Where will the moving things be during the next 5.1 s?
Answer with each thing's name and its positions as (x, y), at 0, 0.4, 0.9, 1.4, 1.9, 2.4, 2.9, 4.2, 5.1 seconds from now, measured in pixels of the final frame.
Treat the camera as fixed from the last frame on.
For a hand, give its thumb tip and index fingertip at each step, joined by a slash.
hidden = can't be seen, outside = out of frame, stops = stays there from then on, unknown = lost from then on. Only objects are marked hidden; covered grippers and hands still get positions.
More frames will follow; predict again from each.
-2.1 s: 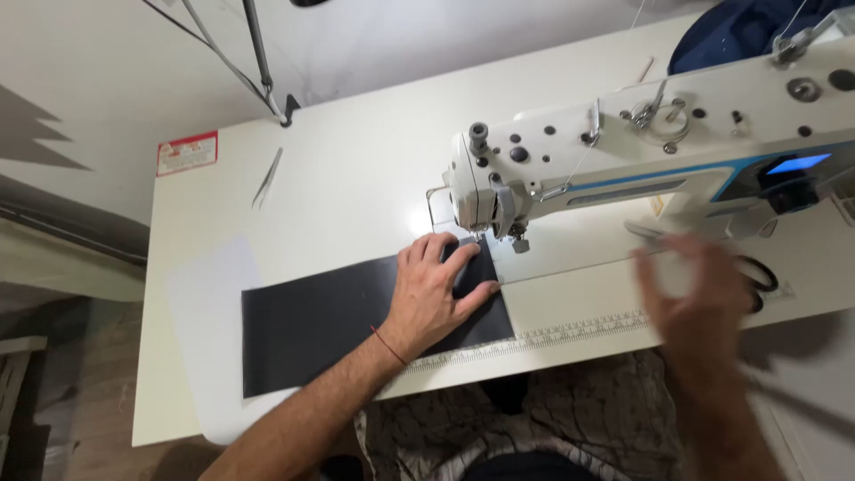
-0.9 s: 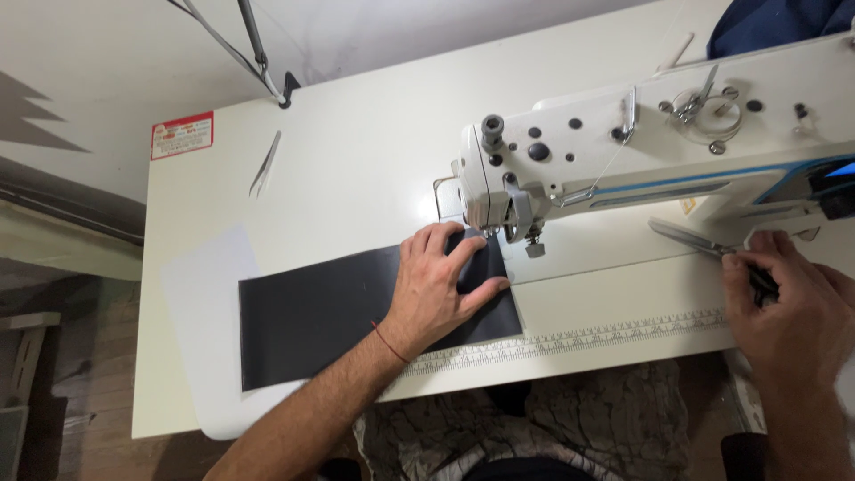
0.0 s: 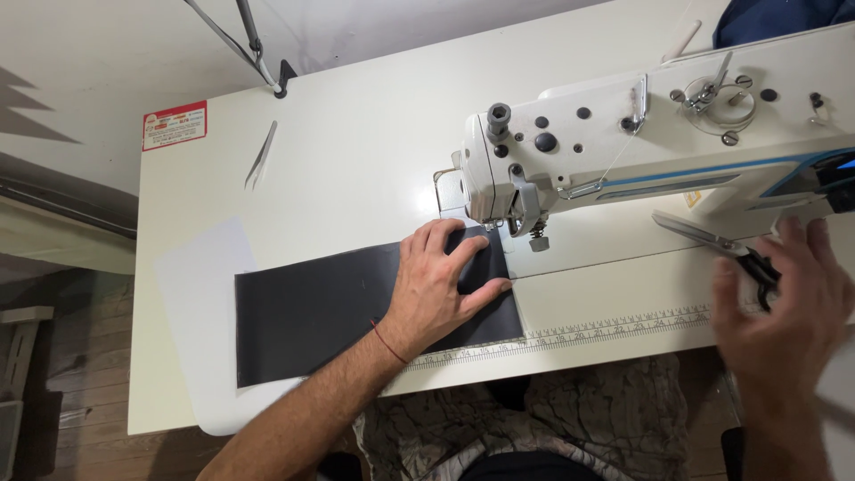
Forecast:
black and white fabric strip with eyelets: (377, 307) (376, 307) (373, 303) (373, 300) (373, 293) (373, 285) (372, 281) (375, 283) (375, 274)
left hand: (505, 282)/(483, 244) (507, 276)/(484, 240) (506, 275)/(481, 231) (505, 269)/(478, 229) (504, 265)/(472, 228) (501, 259)/(474, 210) (499, 257)/(472, 212) (504, 263)/(481, 209) (502, 277)/(477, 228)
right hand: (729, 259)/(760, 242) (502, 374)/(505, 334) (502, 376)/(504, 334) (506, 367)/(506, 330) (506, 365)/(503, 325) (749, 257)/(790, 232) (726, 271)/(753, 247) (546, 371)/(550, 312) (510, 362)/(510, 318)

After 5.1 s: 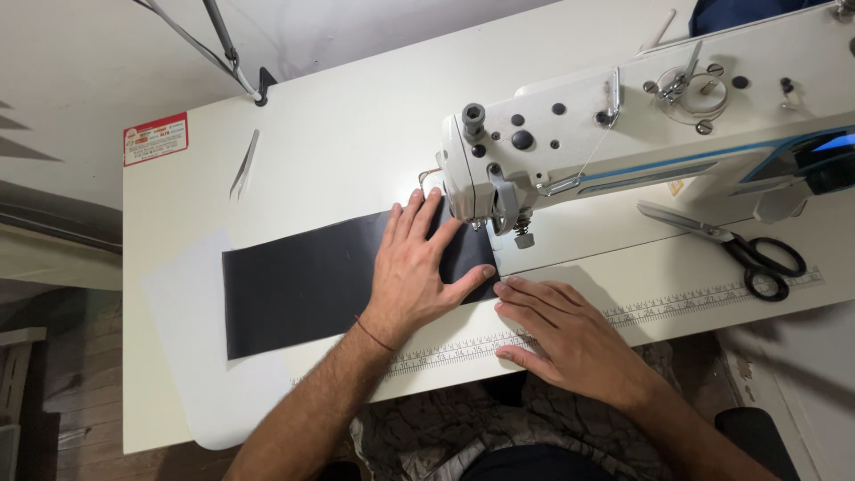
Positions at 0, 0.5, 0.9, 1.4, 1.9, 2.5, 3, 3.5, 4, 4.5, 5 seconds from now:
black and white fabric strip with eyelets: (361, 273) (357, 271) (356, 262) (356, 254) (353, 253) (355, 259) (352, 251) (351, 245) (351, 236) (348, 223) (347, 218)
left hand: (487, 269)/(460, 222) (489, 272)/(457, 224) (489, 265)/(460, 201) (485, 257)/(450, 219) (484, 257)/(454, 208) (485, 264)/(456, 210) (485, 262)/(454, 213) (484, 255)/(454, 178) (449, 235)/(446, 189) (442, 222)/(443, 178) (444, 215)/(429, 171)
right hand: (499, 353)/(496, 309) (496, 351)/(495, 306) (545, 326)/(549, 277) (707, 253)/(735, 231) (690, 276)/(717, 243) (692, 274)/(731, 231) (662, 291)/(694, 250) (696, 275)/(729, 239) (688, 275)/(720, 238) (688, 277)/(721, 239) (697, 272)/(727, 240)

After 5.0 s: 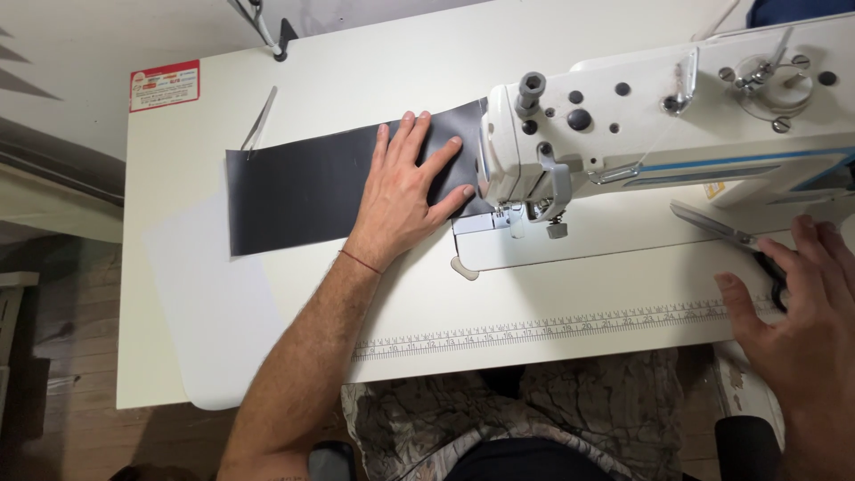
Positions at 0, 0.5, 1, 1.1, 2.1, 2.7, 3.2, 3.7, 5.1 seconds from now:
black and white fabric strip with eyelets: (367, 182) (364, 184) (362, 194) (364, 194) (361, 196) (362, 190) (360, 191) (361, 185) (284, 218)
black-handled scissors: (745, 239) (745, 239) (745, 239) (745, 239) (745, 239) (745, 239) (745, 239) (751, 241) (713, 281)
left hand: (470, 189)/(458, 141) (475, 195)/(466, 146) (483, 214)/(481, 177) (483, 211)/(484, 179) (480, 220)/(475, 185) (480, 217)/(473, 188) (477, 214)/(470, 185) (469, 205)/(475, 169) (358, 120)/(321, 77)
right hand: (729, 273)/(767, 242) (714, 280)/(743, 249) (705, 287)/(735, 255) (699, 292)/(740, 255) (748, 291)/(798, 251) (757, 280)/(808, 244) (758, 276)/(803, 247) (780, 294)/(810, 272) (746, 343)/(746, 298)

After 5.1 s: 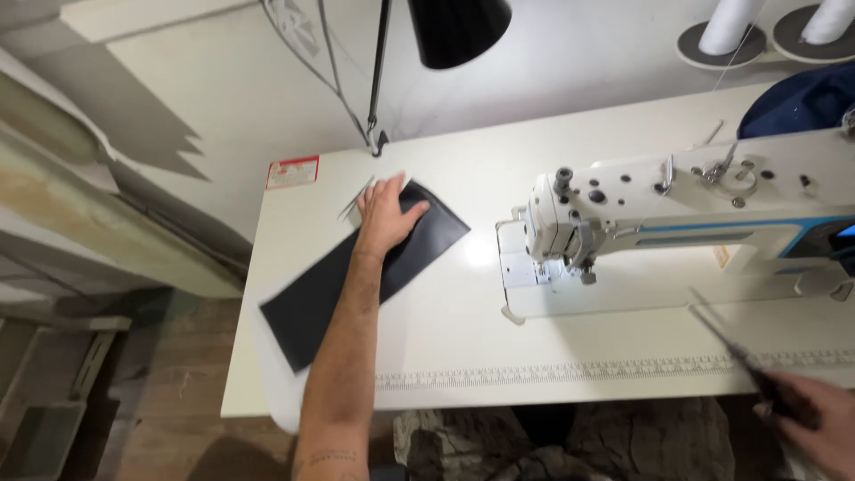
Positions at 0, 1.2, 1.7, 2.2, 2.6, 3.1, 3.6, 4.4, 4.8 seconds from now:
black and white fabric strip with eyelets: (363, 274) (375, 275) (377, 275) (387, 297) (386, 312) (395, 337) (395, 335) stops
black-handled scissors: (741, 358) (496, 280) (494, 286) (703, 353) (709, 363) (557, 358) (480, 334) (480, 341) (676, 352)
white paper sheet: (283, 358) (283, 358) (283, 358) (283, 358) (283, 358) (283, 358) (283, 358) (283, 358) (310, 353)
left hand: (426, 204)/(403, 175) (440, 194)/(426, 186) (441, 194)/(424, 186) (430, 186)/(451, 197) (460, 253)/(457, 243) (469, 271)/(468, 270) (463, 268)/(461, 267) (451, 261)/(453, 261) (244, 227)/(247, 224)
right hand: (778, 417)/(771, 371) (512, 263)/(492, 299) (487, 285)/(498, 333) (701, 408)/(720, 372) (710, 416)/(720, 385) (560, 416)/(547, 405) (492, 333)/(476, 374) (465, 370)/(484, 390) (679, 403)/(684, 358)

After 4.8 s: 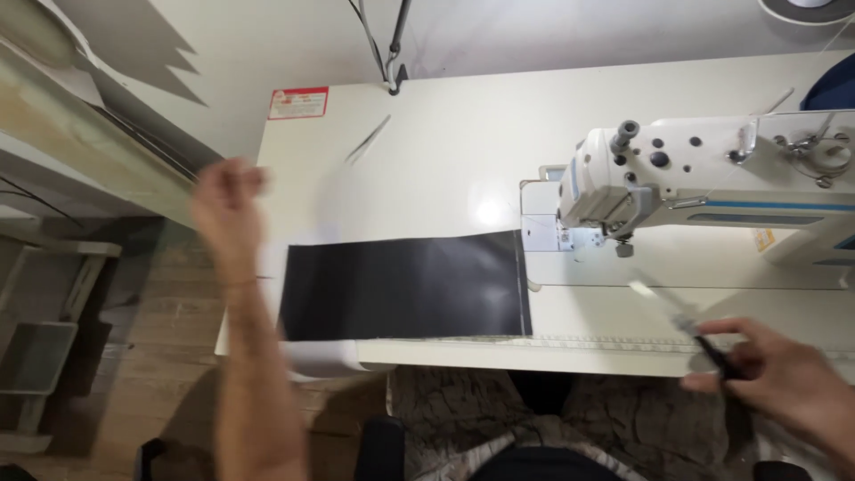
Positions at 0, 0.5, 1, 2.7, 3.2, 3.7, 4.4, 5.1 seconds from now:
black and white fabric strip with eyelets: (407, 287) (407, 287) (425, 294) (680, 433) (732, 401) (771, 377) (688, 359) (533, 332)
black-handled scissors: (695, 334) (728, 307) (760, 283) (802, 318) stops
left hand: (240, 165)/(244, 162) (249, 304)/(230, 309) (335, 304)/(323, 307) outside (541, 429)/(477, 360) (507, 400)/(456, 309) (511, 348)/(500, 322) (519, 367)/(545, 330)

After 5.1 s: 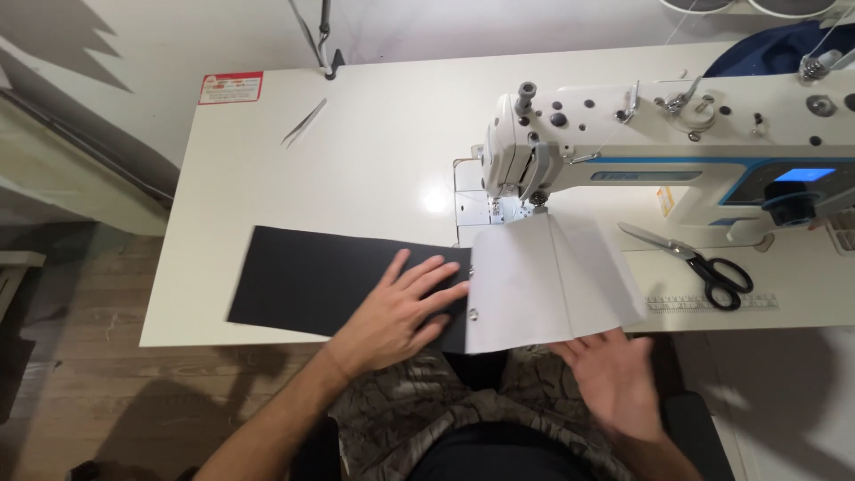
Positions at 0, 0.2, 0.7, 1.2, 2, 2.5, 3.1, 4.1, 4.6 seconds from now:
black and white fabric strip with eyelets: (470, 297) (441, 309) (432, 305) (433, 297) (431, 296) (430, 295) (461, 282) (479, 275) (480, 277)
left hand: (447, 322)/(471, 284) (404, 328)/(439, 302) (449, 311)/(446, 269) (449, 303)/(456, 264) (450, 302)/(455, 262) (450, 302)/(454, 260) (489, 290)/(485, 240) (478, 291)/(482, 243) (486, 298)/(486, 241)
right hand: (625, 326)/(585, 294) (660, 322)/(609, 330) (652, 297)/(665, 284) (617, 327)/(573, 303) (615, 338)/(581, 333) (578, 354)/(541, 331) (512, 321)/(493, 266) (503, 306)/(500, 249) (505, 310)/(506, 254)

